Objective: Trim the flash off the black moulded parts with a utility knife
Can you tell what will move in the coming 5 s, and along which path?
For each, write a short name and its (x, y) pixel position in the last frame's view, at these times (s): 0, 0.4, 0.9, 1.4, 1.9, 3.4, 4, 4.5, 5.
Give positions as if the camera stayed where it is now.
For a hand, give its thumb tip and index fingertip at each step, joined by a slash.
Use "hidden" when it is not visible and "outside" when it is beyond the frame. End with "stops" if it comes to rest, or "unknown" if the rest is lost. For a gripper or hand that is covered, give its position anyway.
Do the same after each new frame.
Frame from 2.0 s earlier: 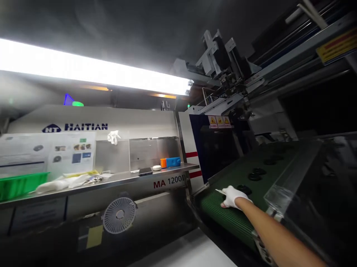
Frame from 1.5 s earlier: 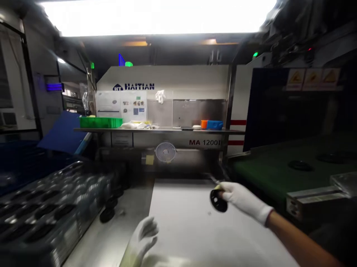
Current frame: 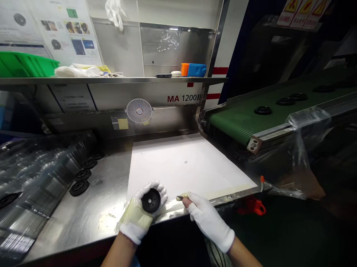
utility knife: (182, 199) (174, 197) (165, 190) (162, 198) (159, 206) (148, 186) (151, 184) (151, 186) (152, 188)
black moulded disc: (151, 200) (159, 197) (154, 193) (153, 192) (150, 201) (138, 183) (140, 183) (140, 184) (143, 183)
left hand: (153, 184)/(156, 183) (159, 183)/(162, 180) (156, 179)/(156, 176) (152, 181)/(154, 172) (147, 182)/(148, 178) (136, 171)/(139, 165) (137, 170)/(140, 166) (138, 172)/(141, 166) (139, 172)/(143, 164)
right hand: (183, 197)/(187, 209) (176, 196)/(178, 206) (168, 192)/(166, 197) (165, 197)/(165, 206) (162, 206)/(162, 215) (150, 186)/(148, 192) (153, 186)/(151, 191) (153, 188)/(150, 193) (154, 189)/(151, 194)

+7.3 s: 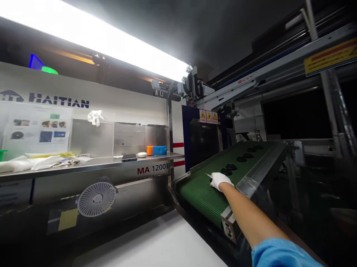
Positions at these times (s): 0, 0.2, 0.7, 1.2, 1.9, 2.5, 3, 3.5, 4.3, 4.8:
utility knife: (210, 177) (199, 179) outside outside outside outside outside outside outside outside
black moulded disc: (215, 185) (203, 188) outside outside outside outside outside outside outside outside
right hand: (211, 183)/(213, 181) (200, 184)/(202, 184) outside outside outside outside outside outside outside outside

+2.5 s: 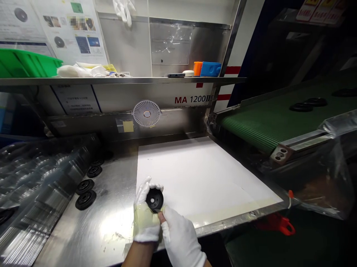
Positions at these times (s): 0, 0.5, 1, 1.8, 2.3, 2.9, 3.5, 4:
utility knife: (160, 212) (164, 204) (166, 204) (158, 212) (161, 213) (164, 209) (164, 211) (162, 212)
black moulded disc: (154, 200) (154, 202) (156, 202) (153, 201) (155, 203) (155, 204) (153, 208) (152, 207)
left hand: (150, 185)/(149, 178) (154, 186)/(152, 180) (153, 188)/(155, 179) (149, 186)/(147, 180) (152, 185)/(152, 181) (154, 187)/(150, 180) (152, 191)/(153, 185) (149, 190)/(151, 184)
right hand: (164, 213)/(164, 221) (168, 206)/(167, 212) (169, 209)/(166, 211) (164, 215)/(161, 221) (167, 214)/(163, 220) (168, 213)/(165, 219) (169, 217)/(164, 221) (167, 217)/(163, 222)

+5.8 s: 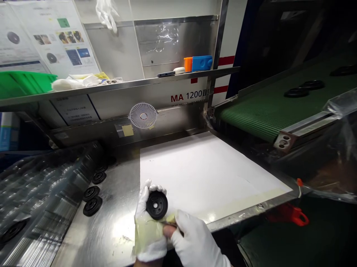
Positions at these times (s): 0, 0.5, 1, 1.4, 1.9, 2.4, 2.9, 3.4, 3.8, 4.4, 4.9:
utility knife: (170, 224) (220, 196) (228, 206) (197, 214) (189, 218) (192, 225) (193, 227) (196, 228) (189, 227) stops
black moulded disc: (157, 205) (160, 206) (157, 219) (151, 228) (151, 236) (150, 231) (154, 232) stops
left hand: (148, 190)/(148, 183) (153, 197)/(155, 188) (151, 206)/(163, 201) (147, 211)/(162, 209) (148, 212)/(162, 231) (144, 216)/(155, 215) (151, 226)/(151, 215) (150, 225)/(153, 214) (140, 221)/(151, 217) (141, 220)/(153, 217) (143, 220)/(154, 219)
right hand: (170, 227)/(169, 229) (219, 204)/(210, 195) (207, 201)/(201, 191) (173, 219)/(174, 214) (161, 220)/(166, 228) (160, 221)/(165, 227) (161, 221)/(167, 227) (166, 218)/(165, 226) (158, 222)/(165, 228) stops

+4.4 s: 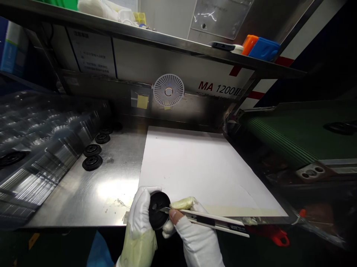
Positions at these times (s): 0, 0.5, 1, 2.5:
utility knife: (204, 220) (203, 218) (203, 218) (215, 216)
left hand: (148, 194)/(159, 194) (151, 194)/(161, 198) (152, 193)/(161, 197) (169, 210)/(159, 203)
right hand: (170, 204)/(174, 211) (170, 204)/(172, 211) (170, 204)/(172, 210) (192, 209)/(193, 216)

